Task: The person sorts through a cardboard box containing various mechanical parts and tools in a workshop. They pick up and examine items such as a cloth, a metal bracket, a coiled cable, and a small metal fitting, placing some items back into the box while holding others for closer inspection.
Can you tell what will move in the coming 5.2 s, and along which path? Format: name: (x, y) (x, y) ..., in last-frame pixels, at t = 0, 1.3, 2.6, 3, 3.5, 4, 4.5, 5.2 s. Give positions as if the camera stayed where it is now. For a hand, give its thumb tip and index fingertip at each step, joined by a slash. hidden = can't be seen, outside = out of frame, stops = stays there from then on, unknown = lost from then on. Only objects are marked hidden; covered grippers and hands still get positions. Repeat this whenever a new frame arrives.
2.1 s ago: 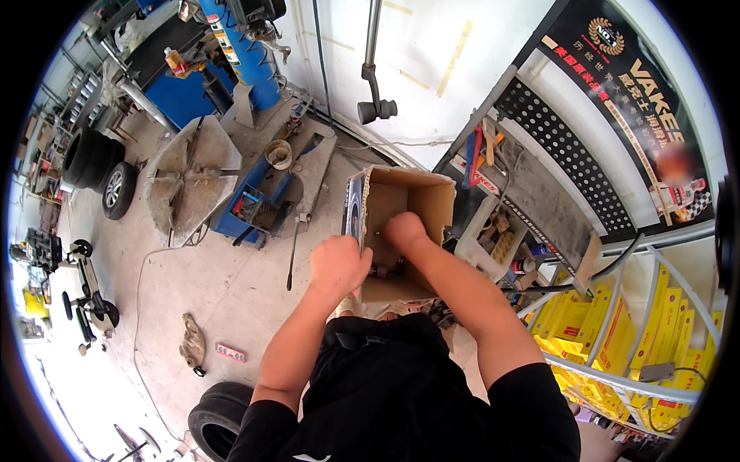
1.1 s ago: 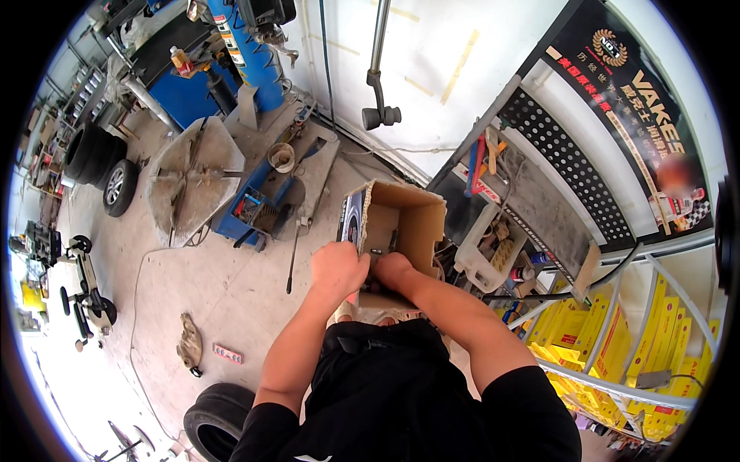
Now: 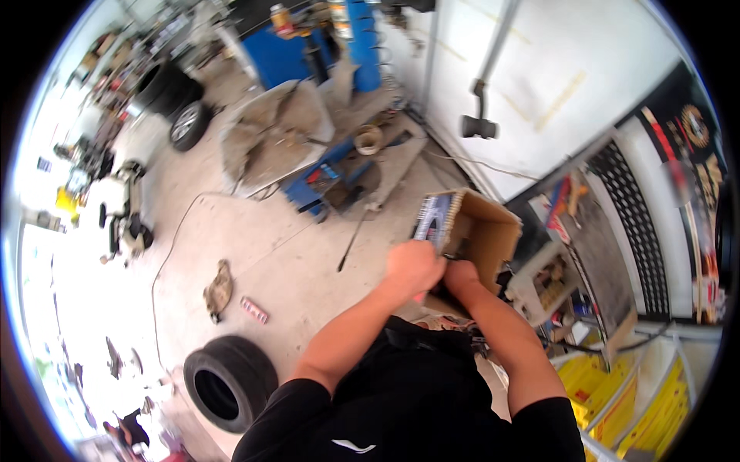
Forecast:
open cardboard box: (465, 248) (451, 237) (471, 254) (468, 253) (470, 260) (466, 269) (459, 274) (461, 273)
red-capped metal part: hidden (431, 268) (439, 289) (447, 276) (452, 263) (457, 251) (462, 240) (473, 241)
left hand: (439, 258)/(422, 264) (415, 242)/(400, 250) (442, 256)/(424, 259) (431, 253)/(414, 257) (427, 258)/(409, 262) (423, 267)/(405, 270) (421, 271)/(403, 274) (420, 275)/(402, 279)
right hand: (448, 275)/(449, 278) (524, 264)/(514, 267) (450, 273)/(448, 273) (481, 254)/(474, 249) (438, 267)/(436, 265) (430, 280)/(428, 276) (448, 268)/(447, 268) (417, 294)/(417, 294)

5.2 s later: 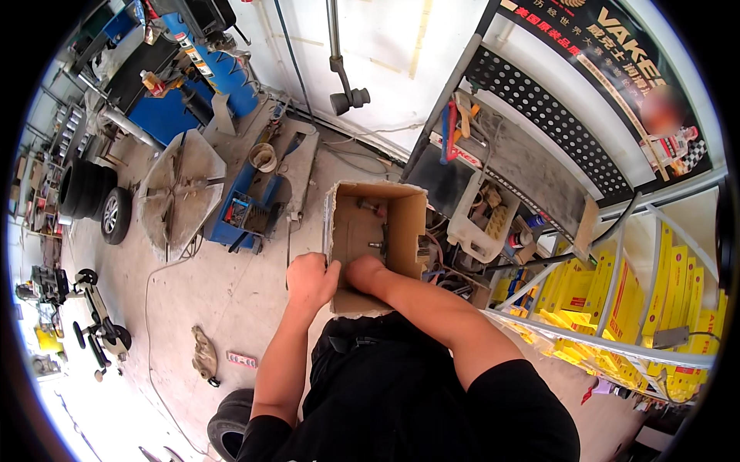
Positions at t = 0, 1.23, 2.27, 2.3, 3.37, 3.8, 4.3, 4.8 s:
open cardboard box: (375, 244) (394, 245) (382, 235) (382, 234) (380, 223) (385, 219) (378, 218) (372, 224)
red-capped metal part: (372, 208) (397, 215) (384, 199) (384, 199) (390, 193) (396, 190) (391, 191) (384, 196)
shiny silver socket: hidden hidden hidden hidden (475, 254) (490, 276) (517, 226) (532, 241)
left hand: (334, 262)/(322, 273) (354, 257)/(341, 267) (341, 249)/(328, 260) (340, 249)/(327, 260) (338, 230)/(324, 241) (344, 226)/(328, 235) (338, 228)/(323, 236) (333, 233)/(317, 242)
right hand: (356, 279)/(357, 280) (383, 286)/(385, 285) (357, 279)/(363, 272) (355, 276)/(362, 271) (488, 261)/(466, 260) (485, 287)/(486, 268) (523, 230)/(512, 227) (541, 246)/(524, 240)

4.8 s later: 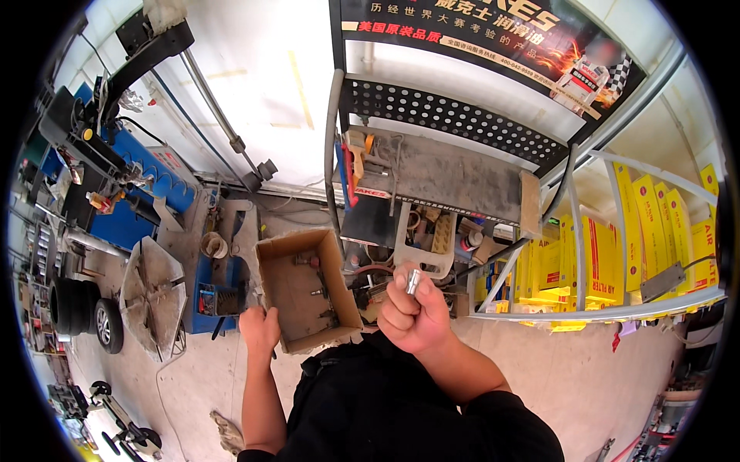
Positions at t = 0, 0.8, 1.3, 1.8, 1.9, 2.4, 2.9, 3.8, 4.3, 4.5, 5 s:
shiny silver socket: (413, 281) (435, 314) (437, 302) (435, 263) (443, 285) (431, 351) hidden hidden hidden hidden hidden
left hand: (272, 308)/(264, 319) (268, 312)/(260, 322) (266, 314)/(259, 325) (262, 316)/(254, 327) (265, 315)/(256, 326) (267, 312)/(258, 324) (264, 320)/(256, 332) (286, 318)/(280, 331) (289, 321)/(284, 332) (290, 320)/(284, 331) (285, 308)/(278, 319)
right hand: (427, 281)/(403, 284) (451, 307)/(439, 338) (442, 297)/(442, 332) (443, 267)/(438, 277) (447, 285)/(446, 294) (433, 344)/(433, 350) (415, 280)/(416, 288) (328, 314)/(329, 313) (332, 316)/(335, 315) (332, 314)/(334, 313) (342, 319)/(342, 311)

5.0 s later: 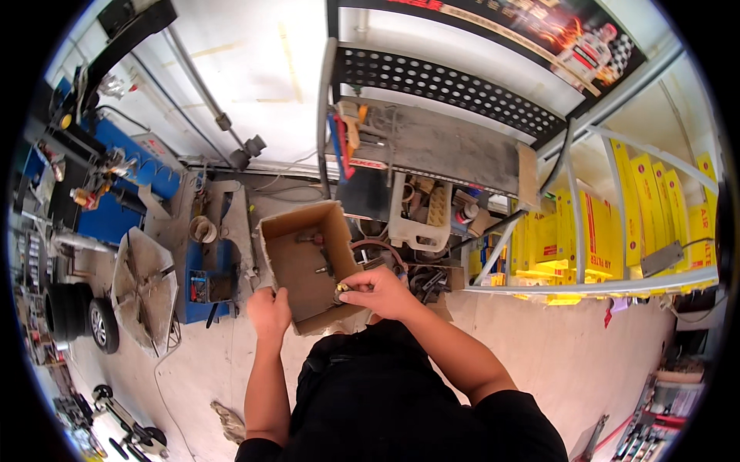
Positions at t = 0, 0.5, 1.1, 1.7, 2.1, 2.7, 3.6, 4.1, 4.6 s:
open cardboard box: (310, 266) (325, 268) (329, 265) (324, 268) (327, 264) (335, 270) (333, 272) (344, 259) (351, 255)
red-capped metal part: (311, 239) (331, 241) (339, 245) (334, 242) (331, 228) (329, 233) (344, 227) stops
small brass-tipped fitting: (341, 291) (405, 286) (431, 324) hidden hidden hidden hidden hidden hidden
dark metal bracket: (336, 298) (353, 303) (359, 303) (356, 304) (355, 289) (389, 293) (430, 297) hidden hidden
left hand: (282, 289)/(275, 302) (290, 285)/(278, 295) (293, 282)/(280, 291) (290, 287)/(277, 298) (292, 289)/(282, 301) (301, 293)/(291, 304) (299, 283)/(288, 292) (303, 276)/(290, 287) (319, 273)/(306, 284)
right hand: (343, 297)/(342, 288) (408, 292)/(400, 289) (433, 319)/(434, 324) (424, 291)/(428, 295) (419, 263)/(417, 271) (348, 297)/(349, 294) (424, 303)/(424, 310) (447, 262)/(444, 266) (357, 294)/(353, 291)

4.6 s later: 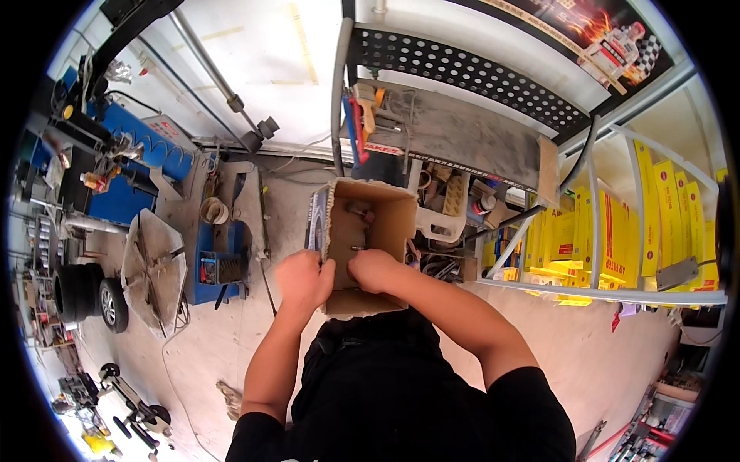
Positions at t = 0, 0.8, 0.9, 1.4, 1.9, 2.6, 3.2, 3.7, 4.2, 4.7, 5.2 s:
open cardboard box: (362, 244) (340, 257) (335, 256) (326, 260) (329, 263) (330, 262) (333, 263) (332, 262) (339, 264) (349, 262) (333, 259)
red-capped metal part: (361, 213) (337, 226) (330, 223) (323, 224) (326, 234) (324, 230) (326, 231) (323, 234) (331, 233) (341, 232) (324, 225)
dark grey socket: hidden (335, 284) (332, 288) (349, 284) (364, 249) (361, 253) hidden hidden hidden hidden hidden
left hand: (329, 261)/(315, 272) (309, 277)/(299, 287) (300, 277)/(290, 288) (287, 281)/(277, 292) (294, 284)/(286, 294) (295, 285)/(286, 296) (303, 285)/(294, 295) (305, 286)/(295, 295) (310, 285)/(300, 294) (316, 283)/(306, 292) (304, 280)/(294, 291)
right hand: (367, 283)/(363, 279) (342, 292)/(337, 284) (341, 296)/(334, 287) (354, 291)/(346, 282) (374, 251)/(360, 253) (367, 257)/(358, 258) (353, 262)/(350, 256) (356, 287)/(353, 286) (352, 293)/(353, 294) (368, 296)/(365, 294) (325, 266)/(323, 275)

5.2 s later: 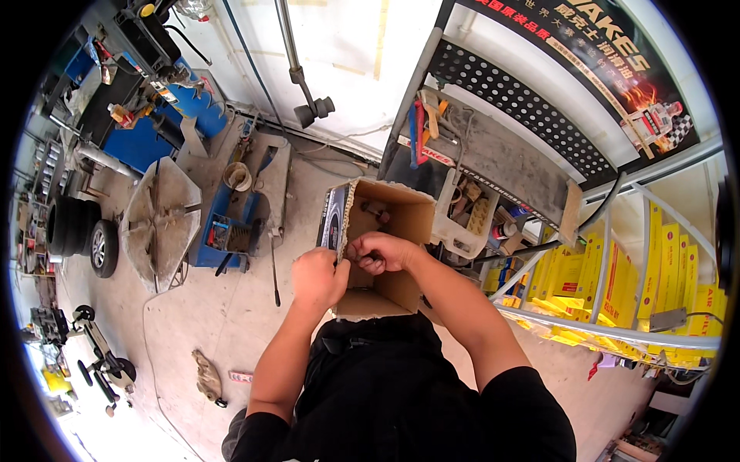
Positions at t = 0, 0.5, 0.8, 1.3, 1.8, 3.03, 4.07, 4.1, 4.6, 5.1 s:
open cardboard box: (377, 246) (372, 241) (373, 243) (378, 247) (369, 243) (351, 216) (352, 215) (352, 215) (349, 218) (344, 222)
red-capped metal part: (376, 211) (372, 203) (372, 206) (379, 210) (371, 203) (367, 172) (333, 213) (333, 213) (329, 219) (324, 224)
dark grey socket: hidden hidden hidden hidden hidden (394, 198) (373, 218) (370, 220) (345, 256) (339, 260)
left hand: (343, 261)/(329, 271) (336, 258)/(324, 268) (336, 258)/(324, 269) (342, 261)/(330, 272) (334, 260)/(322, 272) (313, 252)/(315, 260) (313, 249)/(314, 260) (313, 250)/(314, 260) (313, 254)/(314, 264) (311, 256)/(312, 267)
right hand: (360, 253)/(356, 261) (365, 280)/(363, 277) (365, 280)/(363, 279) (370, 282)/(369, 280) (381, 263)/(374, 262) (440, 220)/(444, 248) (448, 224)/(450, 252) (449, 224)/(450, 252) (448, 227)/(450, 254) (412, 254)/(427, 269)

